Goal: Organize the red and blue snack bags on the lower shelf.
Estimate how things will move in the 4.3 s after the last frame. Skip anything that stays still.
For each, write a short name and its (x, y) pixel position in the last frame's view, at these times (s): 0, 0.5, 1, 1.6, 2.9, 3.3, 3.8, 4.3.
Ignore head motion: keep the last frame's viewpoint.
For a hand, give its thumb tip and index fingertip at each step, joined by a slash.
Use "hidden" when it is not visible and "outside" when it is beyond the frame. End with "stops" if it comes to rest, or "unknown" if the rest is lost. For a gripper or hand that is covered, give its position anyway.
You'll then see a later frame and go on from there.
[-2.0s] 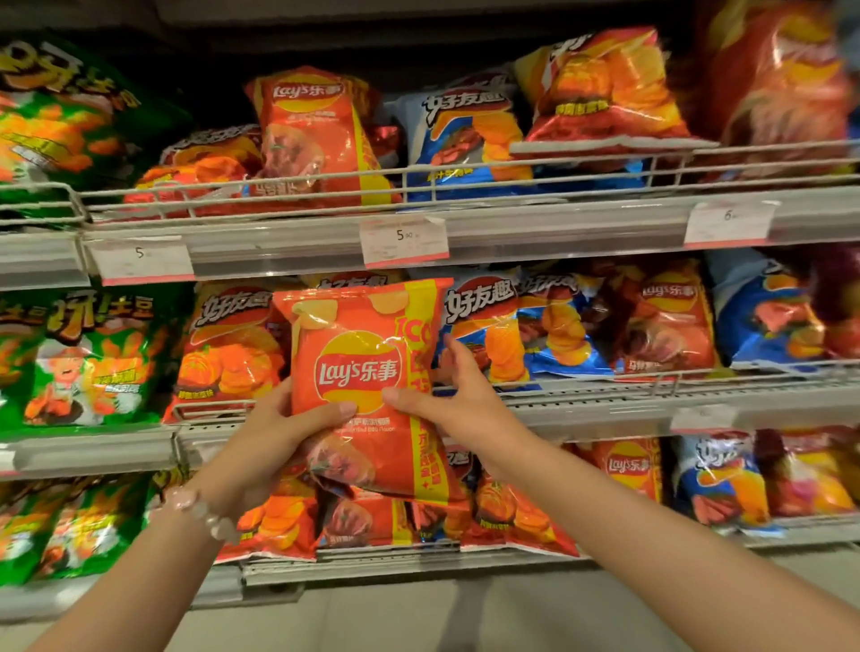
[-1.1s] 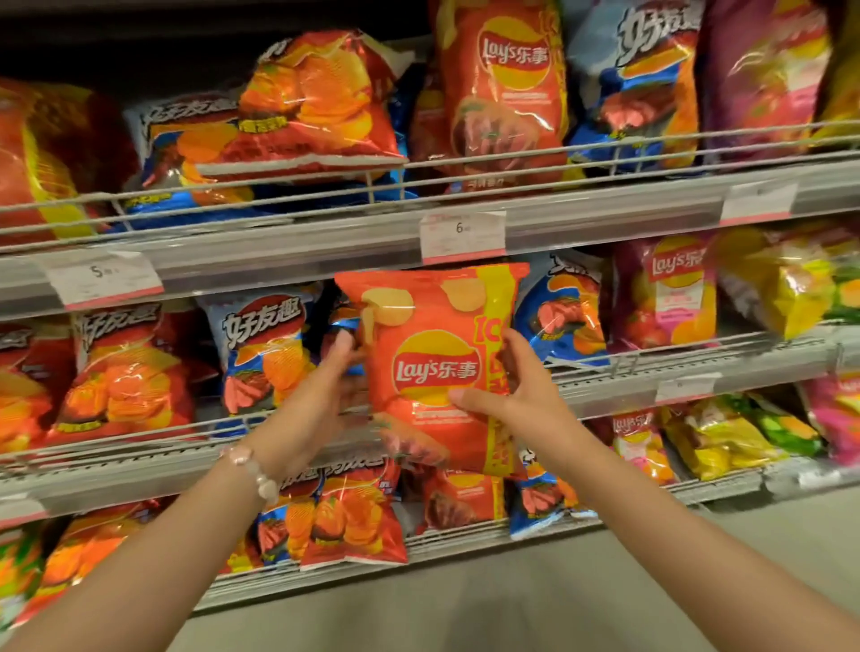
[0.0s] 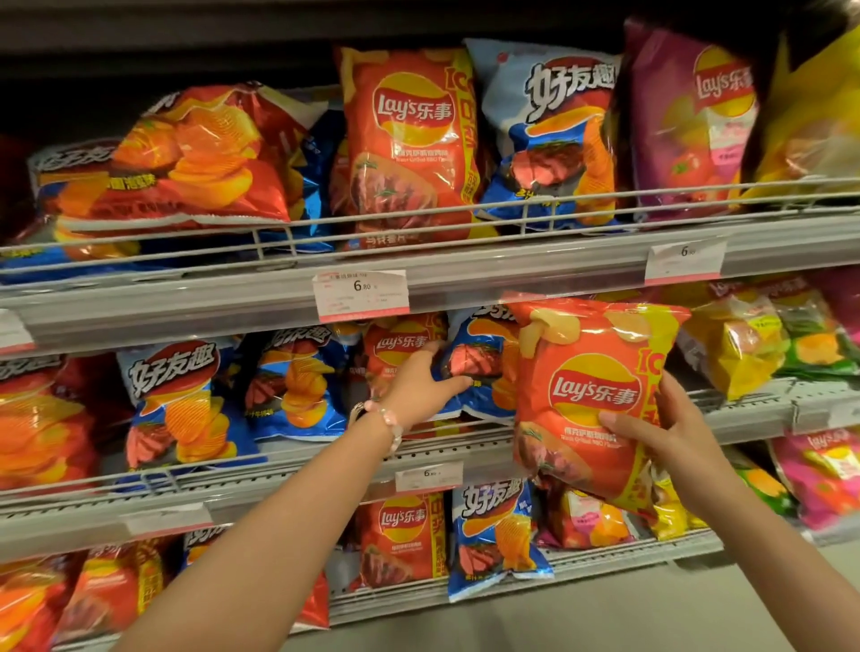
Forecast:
red Lay's chip bag: (591, 397) (577, 402) (524, 396) (515, 380) (493, 351) stops
blue Haoyouqu chip bag: (484, 360) (411, 371) (269, 387) (267, 390) (274, 385) stops
left hand: (469, 376)/(452, 343) (389, 390)/(374, 358) (249, 411)/(230, 378) (327, 476)/(328, 378) (343, 473)/(339, 399) (353, 507)/(368, 478) (402, 585)/(413, 502) (409, 561)/(418, 501)
right hand: (603, 416)/(622, 360) (589, 416)/(602, 366) (527, 409)/(549, 358) (515, 386)/(551, 349) (505, 368)/(535, 358) (523, 423)/(553, 388) (473, 552)/(518, 488) (482, 553)/(517, 495)

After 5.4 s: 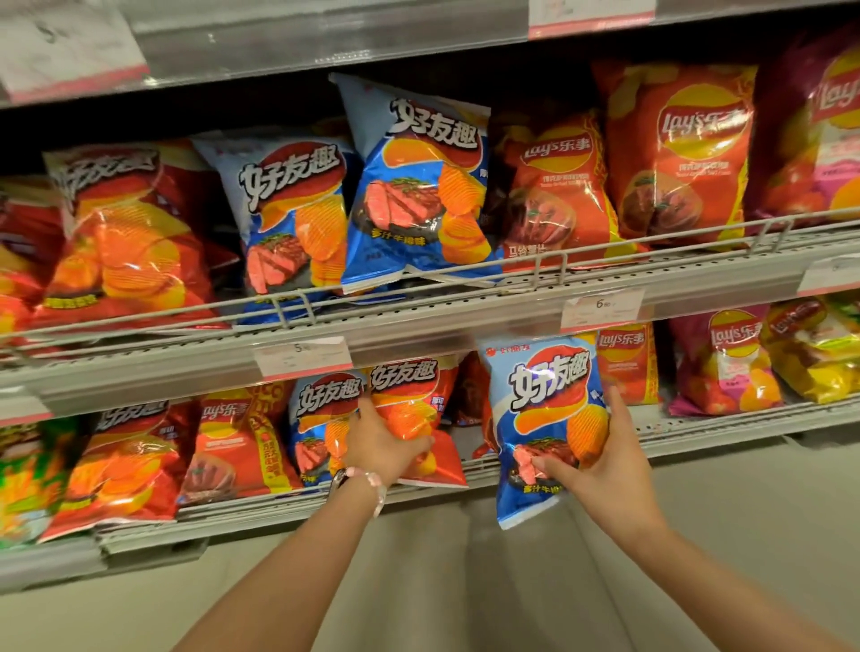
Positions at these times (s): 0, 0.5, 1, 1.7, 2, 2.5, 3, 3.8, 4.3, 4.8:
blue Haoyouqu chip bag: (547, 423) (459, 417) (410, 415) (407, 406) stops
red-orange Haoyouqu chip bag: (414, 419) (281, 462) (193, 474) (216, 471) (243, 472) (294, 462) (308, 449) (213, 447) (225, 452) (216, 454)
red Lay's chip bag: (238, 444) (238, 444) (238, 444) (238, 444) (238, 444) (245, 441) (222, 447) (29, 513) (73, 510) (265, 484)
left hand: (435, 441)/(377, 401) (341, 477)/(272, 412) (287, 495)/(222, 421) (311, 498)/(249, 429) (271, 519)/(240, 447) (256, 467)/(196, 431) (226, 470)/(175, 414) (17, 573)/outside (62, 574)/(28, 483) (263, 553)/(224, 452)
right hand: (530, 462)/(585, 380) (439, 444)/(500, 381) (391, 428)/(451, 385) (254, 471)/(300, 417) (312, 467)/(335, 419) (344, 461)/(360, 410) (346, 443)/(363, 402) (235, 430)/(253, 418) (214, 428)/(258, 399) (227, 494)/(312, 425)

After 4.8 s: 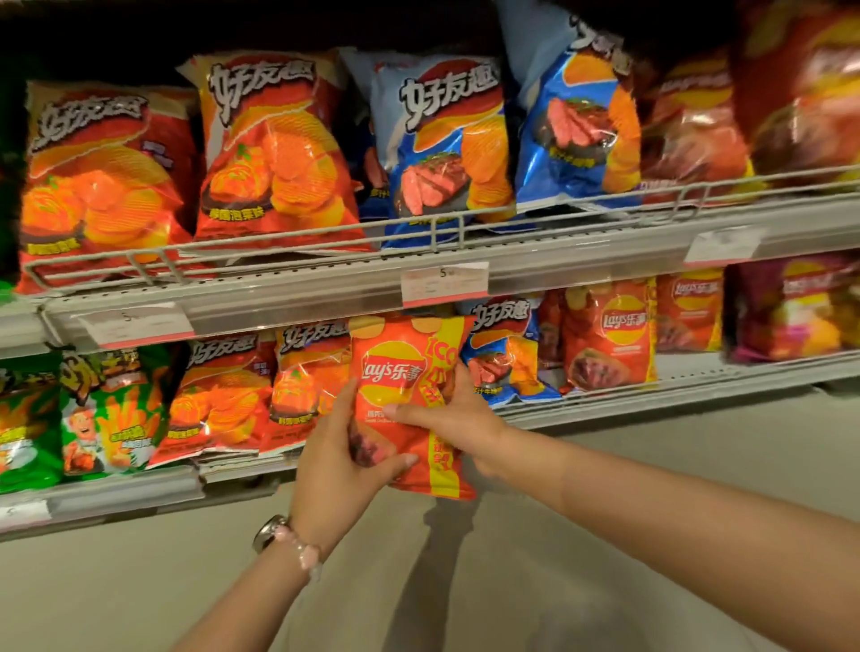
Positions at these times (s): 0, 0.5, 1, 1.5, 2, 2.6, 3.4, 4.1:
red Lay's chip bag: (407, 403) (606, 367) (736, 320) (708, 324) (703, 330) (740, 309) stops
left hand: (422, 462)/(361, 374) (608, 439)/(551, 335) (672, 274)/(726, 192) (626, 277)/(666, 215) (632, 271)/(676, 203) (797, 46)/outside outside outside
right hand: (381, 410)/(431, 355) (585, 375)/(622, 329) (730, 324)/(758, 296) (720, 332)/(733, 303) (721, 336)/(732, 326) (825, 169)/(811, 147) outside outside

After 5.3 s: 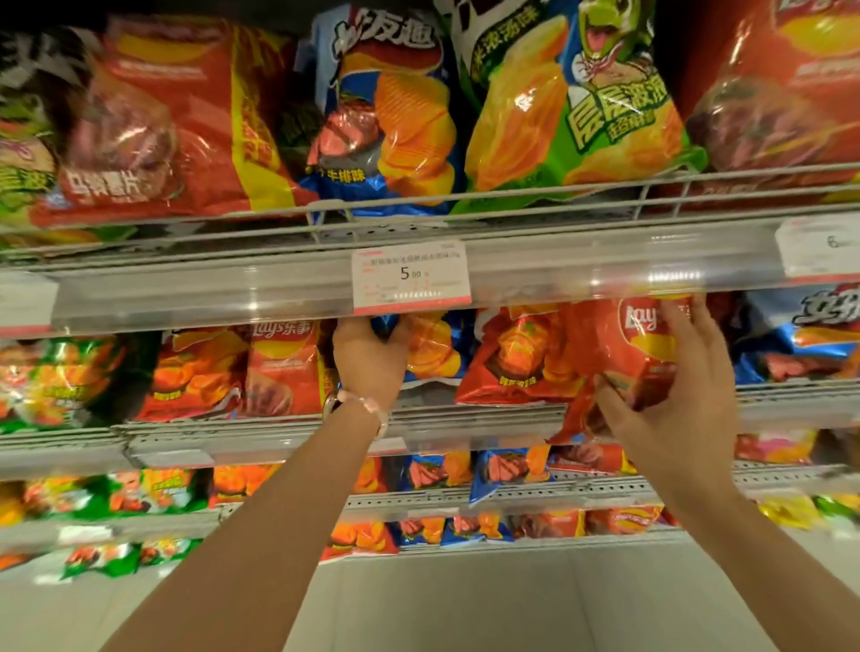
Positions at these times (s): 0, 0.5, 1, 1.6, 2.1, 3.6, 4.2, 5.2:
red Lay's chip bag: (632, 352) (612, 360) (532, 382) (384, 368) (378, 359) (259, 374) stops
blue Haoyouqu chip bag: (423, 347) (376, 383) (290, 414) (147, 418) (157, 421) (273, 420) (293, 418) (295, 419)
red-orange Haoyouqu chip bag: (195, 374) (195, 374) (195, 374) hidden hidden (190, 377) (191, 369) (151, 380)
left hand: (408, 317)/(381, 290) (369, 371)/(312, 332) (279, 427)/(223, 371) (126, 437)/(86, 382) (140, 431)/(101, 385) (209, 391)/(148, 357) (207, 376)/(152, 355) (166, 392)/(111, 370)
right hand: (596, 378)/(666, 302) (577, 381)/(641, 311) (491, 422)/(565, 354) (344, 373)/(397, 323) (330, 357)/(397, 319) (247, 463)/(312, 379) (275, 463)/(331, 384) (272, 465)/(328, 383)

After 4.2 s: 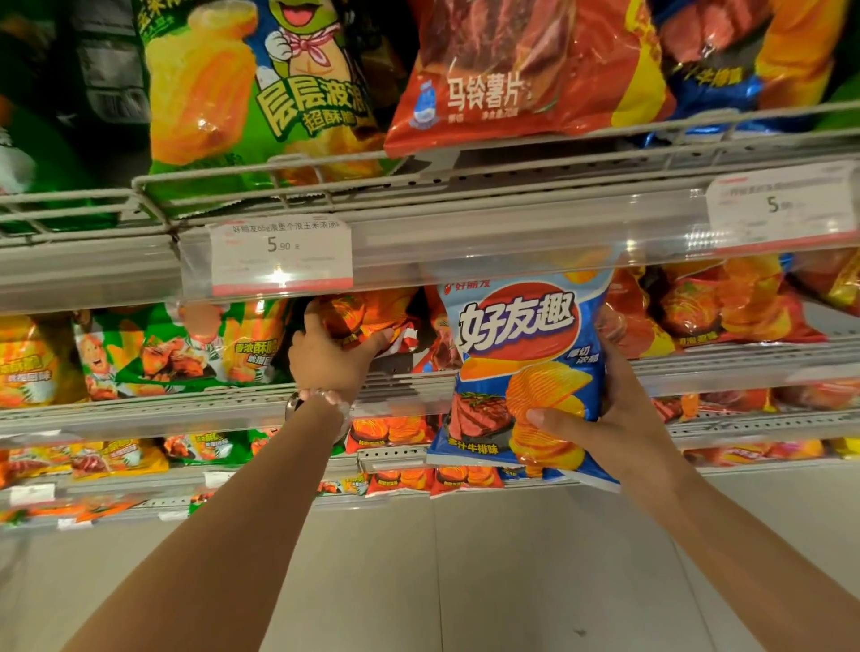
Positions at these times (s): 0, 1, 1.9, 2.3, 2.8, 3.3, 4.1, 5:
blue Haoyouqu chip bag: (521, 370) (536, 373) (550, 372) (527, 370) (350, 346) (365, 333) hidden (357, 329)
red-orange Haoyouqu chip bag: (365, 320) (357, 333) (334, 371) (228, 407) (147, 410) (218, 408) (302, 378) (555, 356)
left hand: (388, 327)/(317, 306) (378, 346)/(307, 323) (349, 439)/(290, 389) (275, 497)/(191, 459) (205, 482)/(121, 457) (255, 490)/(186, 453) (352, 443)/(268, 409) (522, 411)/(464, 355)
right hand: (530, 417)/(563, 333) (539, 419)/(576, 332) (542, 407)/(585, 337) (520, 404)/(562, 341) (358, 346)/(379, 325) (368, 329)/(404, 305) (347, 328)/(376, 287) (571, 357)/(608, 284)

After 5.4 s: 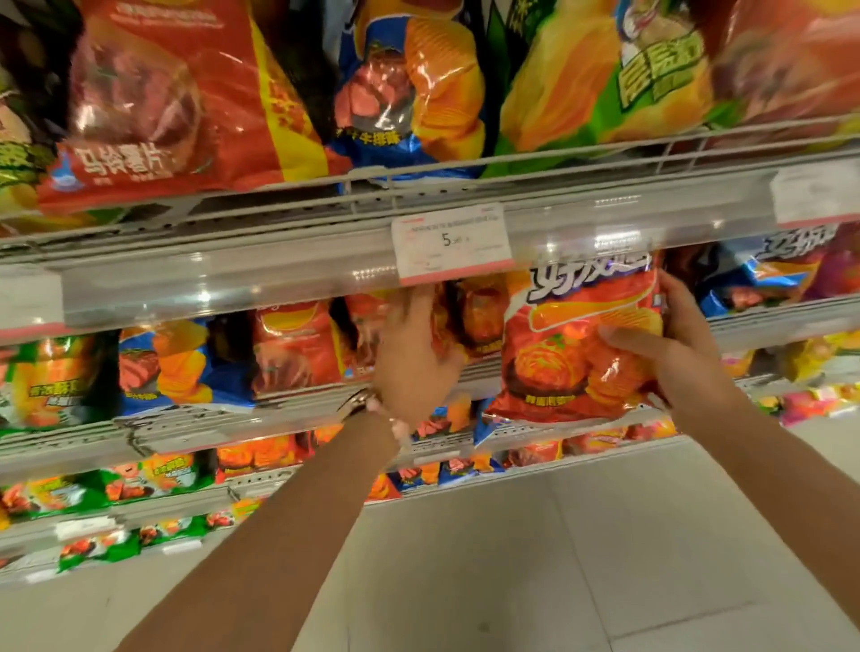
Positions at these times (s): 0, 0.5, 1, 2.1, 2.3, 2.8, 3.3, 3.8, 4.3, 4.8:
blue Haoyouqu chip bag: (175, 363) (175, 363) (175, 363) (175, 363) (175, 363) (175, 363) (175, 363) (175, 363) (190, 345) (179, 364)
red-orange Haoyouqu chip bag: (580, 336) (641, 322) (676, 316) (556, 355) (514, 363) (378, 402) (227, 417) (92, 453) (68, 475) (64, 465)
red-orange Haoyouqu chip bag: (481, 312) (524, 303) (540, 304) (411, 421) (364, 437) (226, 477) (56, 512) outside outside outside
left hand: (449, 346)/(431, 276) (556, 290)/(452, 278) (561, 281)/(515, 278) (402, 397)/(374, 367) (374, 426)/(329, 389) (160, 475)/(191, 443) (6, 538)/(53, 479) outside outside outside
right hand: (597, 332)/(627, 268) (659, 315)/(687, 257) (706, 306)/(705, 253) (583, 361)/(574, 288) (539, 369)/(541, 289) (383, 424)/(400, 341) (206, 459)/(230, 392) (85, 519)/(85, 433) (144, 372)/(225, 332) (173, 384)/(199, 359)

